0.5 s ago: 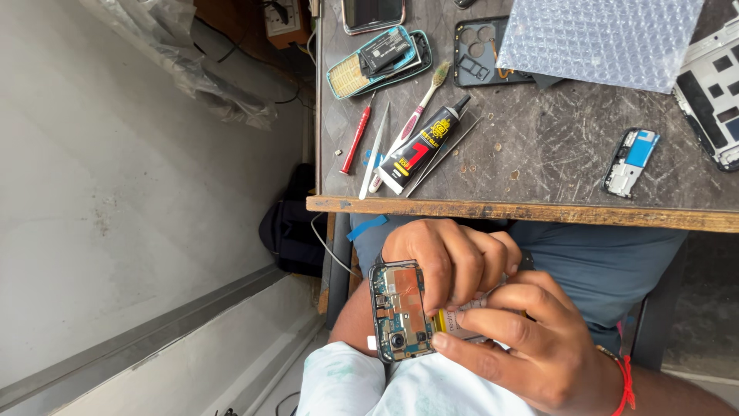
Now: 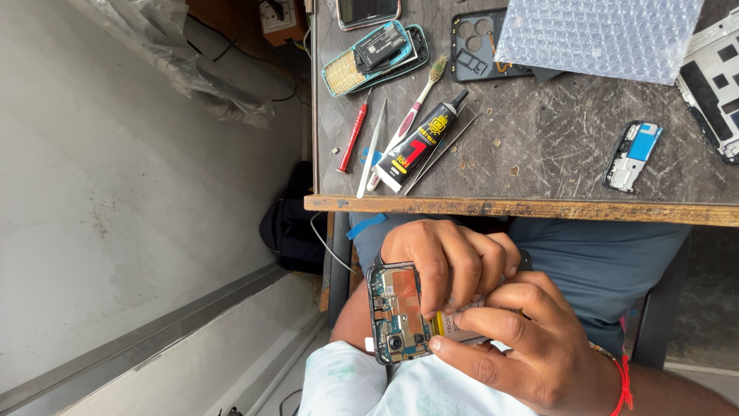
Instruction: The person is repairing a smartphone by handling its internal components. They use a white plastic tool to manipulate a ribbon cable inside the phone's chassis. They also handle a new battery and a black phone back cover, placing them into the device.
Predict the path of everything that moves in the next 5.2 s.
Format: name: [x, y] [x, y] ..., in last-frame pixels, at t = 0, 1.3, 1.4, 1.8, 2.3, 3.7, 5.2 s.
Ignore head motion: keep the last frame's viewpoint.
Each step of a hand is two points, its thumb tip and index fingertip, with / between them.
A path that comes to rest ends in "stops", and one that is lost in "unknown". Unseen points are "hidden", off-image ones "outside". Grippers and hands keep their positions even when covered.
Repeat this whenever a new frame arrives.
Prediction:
opened black smartphone: [434, 310] [458, 292] [459, 295] [475, 259] [485, 262] [456, 328] [459, 336]
left hand: [417, 322]/[419, 313] [446, 312]/[444, 304] [444, 313]/[444, 304] [471, 271]/[467, 259] [483, 256]/[480, 245] [443, 329]/[448, 318] [439, 318]/[437, 299]
right hand: [458, 361]/[434, 349] [495, 321]/[500, 296] [493, 326]/[504, 296] [533, 284]/[519, 274] [516, 263]/[503, 261] [488, 355]/[488, 337] [477, 369]/[494, 350]

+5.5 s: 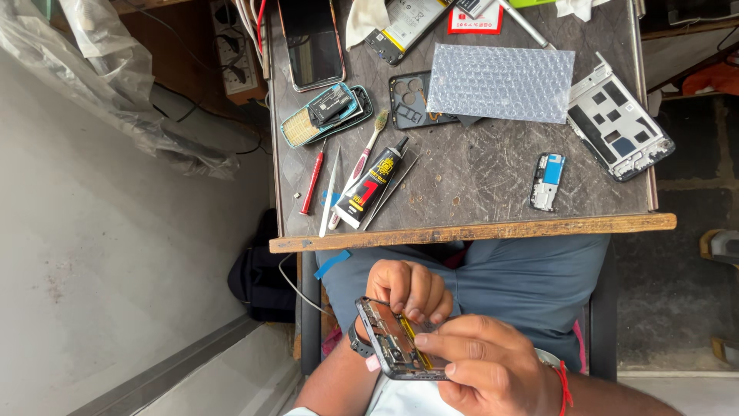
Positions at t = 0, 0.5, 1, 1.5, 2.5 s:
opened black smartphone: [411, 344] [432, 304] [437, 259] [404, 190] [398, 179]
left hand: [390, 320]/[391, 309] [423, 320]/[419, 294] [429, 243]/[429, 229] [371, 180]/[373, 171] [375, 164]/[375, 152]
right hand: [433, 372]/[459, 363] [455, 325]/[480, 298] [469, 268]/[456, 249] [429, 180]/[414, 176] [415, 162]/[409, 167]

